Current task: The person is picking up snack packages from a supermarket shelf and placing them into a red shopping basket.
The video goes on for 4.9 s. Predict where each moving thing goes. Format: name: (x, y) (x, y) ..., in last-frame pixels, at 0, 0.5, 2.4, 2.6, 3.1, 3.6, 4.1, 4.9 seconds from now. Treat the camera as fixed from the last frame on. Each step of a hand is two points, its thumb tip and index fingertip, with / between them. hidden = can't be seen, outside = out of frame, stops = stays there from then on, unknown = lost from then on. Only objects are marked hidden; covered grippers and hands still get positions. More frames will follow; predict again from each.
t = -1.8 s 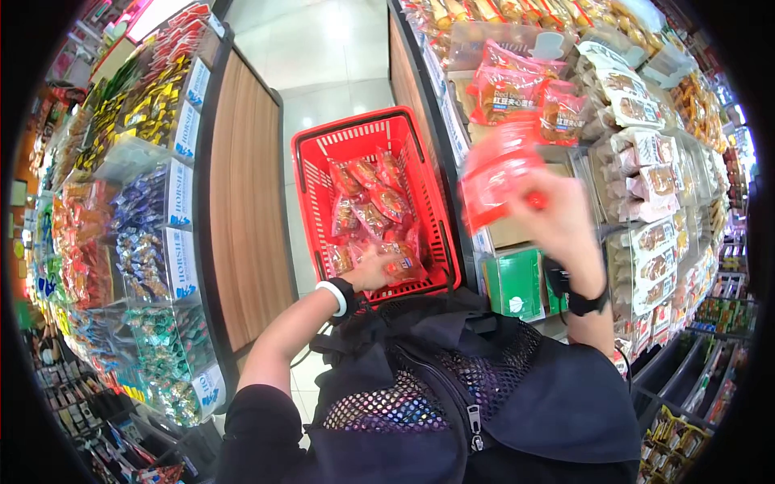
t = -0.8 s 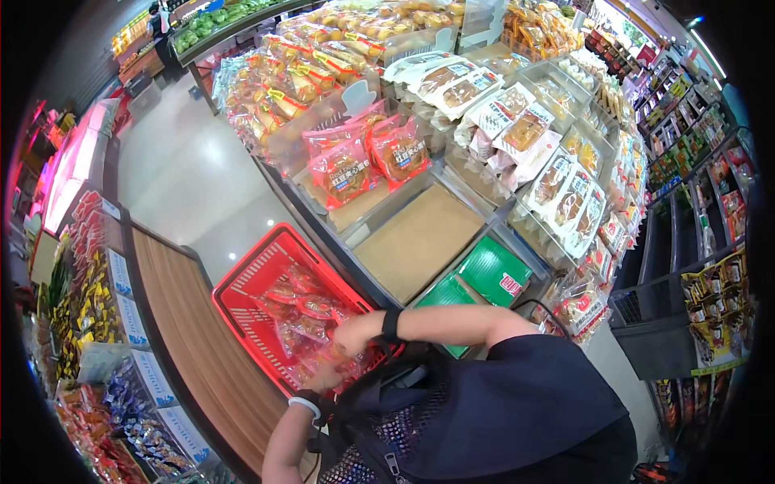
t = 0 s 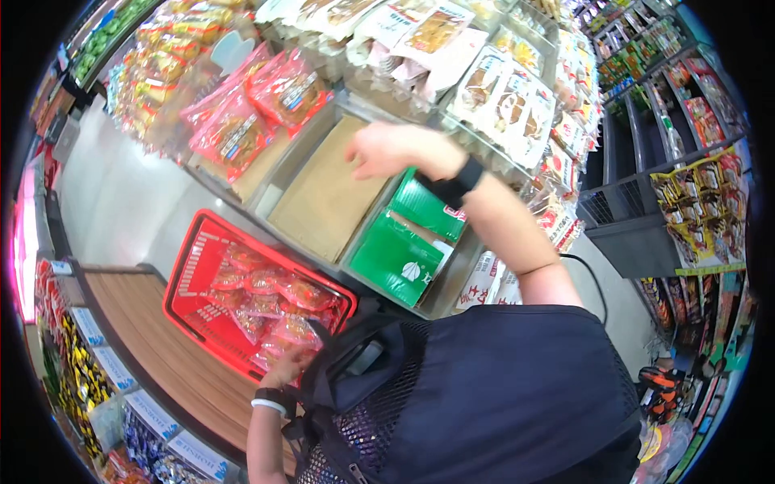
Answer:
red bread packet: (234, 138) (234, 138) (234, 138) (229, 148) (218, 152) (224, 315) (197, 352) (233, 339)
right hand: (358, 175)/(355, 158) (292, 208)/(286, 204) unknown

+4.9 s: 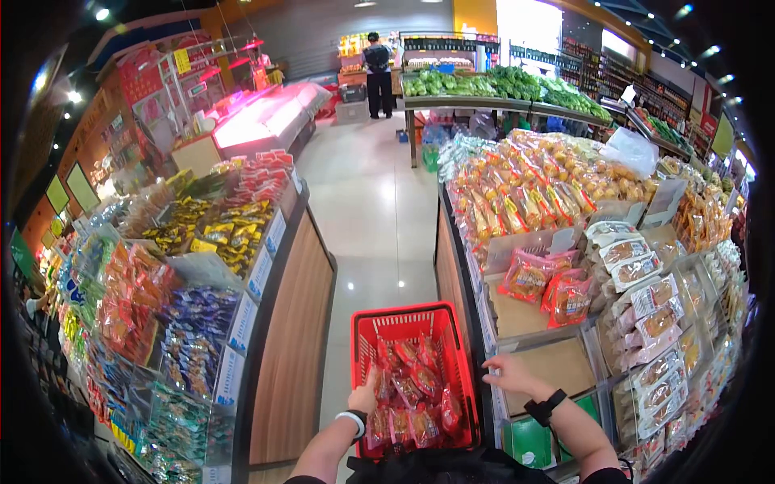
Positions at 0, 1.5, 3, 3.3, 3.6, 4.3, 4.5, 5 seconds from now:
red bread packet: (526, 277) (457, 371) (397, 381) stops
red bread packet: (570, 301) (570, 301) (565, 292) (561, 299) (480, 349) (421, 359) (425, 378) (418, 383)
left hand: (370, 392)/(369, 376) (450, 388)/(444, 371) (390, 393)/(381, 393) (399, 399)/(390, 392) (440, 377)/(435, 381) (429, 365)/(423, 370) (424, 375)/(419, 378) (398, 390)/(397, 395)
right hand: (486, 378)/(485, 366) (462, 383)/(451, 369) (554, 293)/(556, 277) (563, 296)/(565, 289) (507, 339)/(507, 329) (480, 374)/(478, 360) (482, 387)/(484, 369) (477, 392)/(475, 375)

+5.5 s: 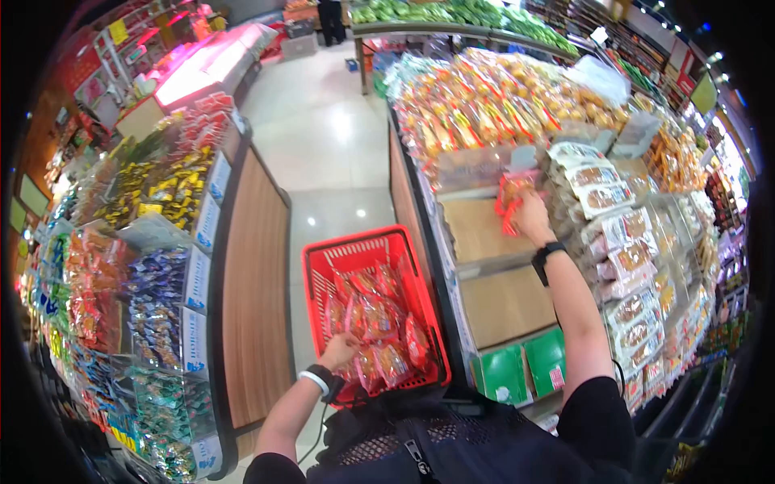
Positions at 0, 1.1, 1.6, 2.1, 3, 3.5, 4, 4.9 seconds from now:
red bread packet: (515, 206) (375, 318) (352, 267) (332, 287) stops
left hand: (356, 344)/(357, 340) (384, 322)/(381, 330) (348, 266)/(342, 268) (325, 291)/(323, 294) (349, 339)/(347, 322) (345, 343)/(342, 322) (344, 355)/(334, 323) (345, 356)/(334, 323)
right hand: (519, 204)/(521, 190) (399, 349)/(393, 343) (428, 309)/(425, 293) (429, 310)/(430, 303) (430, 311)/(430, 305) (430, 309)/(429, 302) (482, 218)/(487, 188) (475, 225)/(473, 199)

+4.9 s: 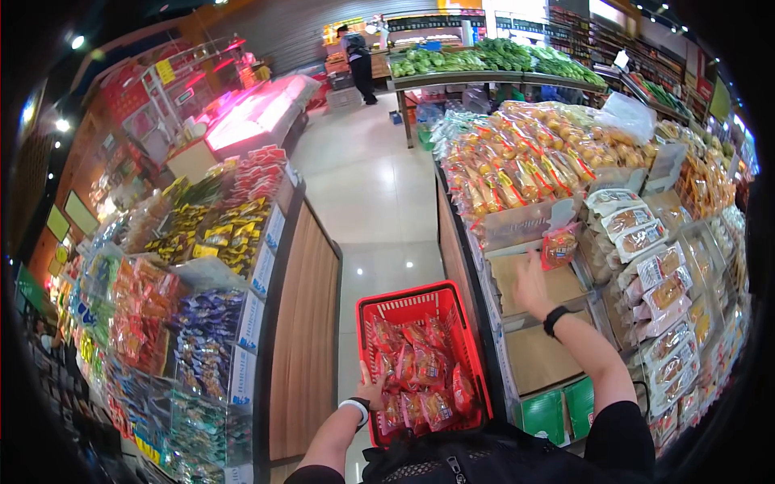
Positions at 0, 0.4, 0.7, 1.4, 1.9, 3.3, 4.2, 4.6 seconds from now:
red bread packet: (384, 335) (384, 335) (384, 335) (381, 334) (390, 330) (527, 250) stops
left hand: (392, 402)/(384, 371) (377, 397)/(382, 371) stops
right hand: (520, 278)/(517, 255) (445, 349)/(433, 331) (426, 381)/(417, 360) (382, 360)/(376, 344) (393, 325)/(394, 324) (500, 275)/(513, 255) (487, 287)/(504, 270) (412, 366)/(406, 345)

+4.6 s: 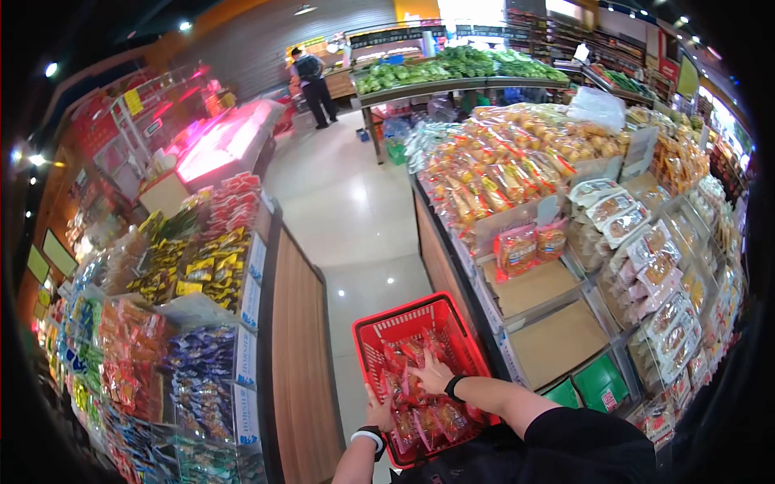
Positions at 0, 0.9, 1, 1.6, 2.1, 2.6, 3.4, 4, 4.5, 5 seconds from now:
red bread packet: (409, 384) hidden hidden hidden hidden hidden (416, 382) (465, 363) (515, 336) (557, 261)
red bread packet: (430, 378) (443, 375) (446, 376) (496, 310) (561, 255) (550, 243) (556, 252) stops
left hand: (393, 415)/(390, 390) (392, 416)/(391, 387) (394, 418)/(392, 388) (397, 403)/(389, 382) (418, 403)/(416, 381) (420, 410)/(418, 388) (422, 414)/(417, 388) (467, 397)/(463, 364) (469, 396)/(467, 363) (444, 411)/(447, 397)
right hand: (419, 381)/(409, 361) (432, 385)/(434, 378) (434, 388)/(438, 381) (513, 305)/(509, 298) (566, 237)/(566, 234) (541, 268)/(539, 258) (546, 258)/(573, 247) (490, 368)/(491, 310) (521, 337)/(522, 291) (557, 270)/(575, 238)

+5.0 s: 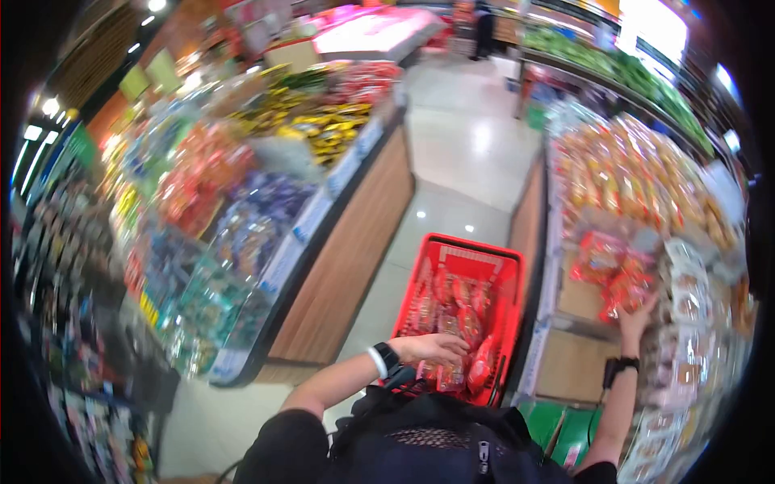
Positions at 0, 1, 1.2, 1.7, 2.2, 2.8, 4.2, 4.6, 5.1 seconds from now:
red bread packet: hidden (430, 311) (429, 312) (442, 303) (539, 306) (594, 278) stops
red bread packet: (481, 365) (481, 365) (481, 365) (481, 365) (481, 365) (481, 365) (483, 364) (474, 362) (571, 319)
left hand: (458, 355)/(467, 345) (421, 321)/(414, 308) (419, 317)/(411, 306) (430, 306)/(432, 303) (517, 312)/(526, 308) (501, 300)/(507, 282) (476, 378)/(497, 360) (474, 355)/(480, 349) (544, 332)/(559, 326)
right hand: (620, 303)/(650, 286) (530, 336)/(567, 303) (527, 343)/(564, 303) (526, 346)/(564, 302) (513, 324)/(558, 287) (602, 295)/(617, 279) (523, 360)/(540, 328) (516, 363)/(536, 330) (544, 333)/(600, 302)

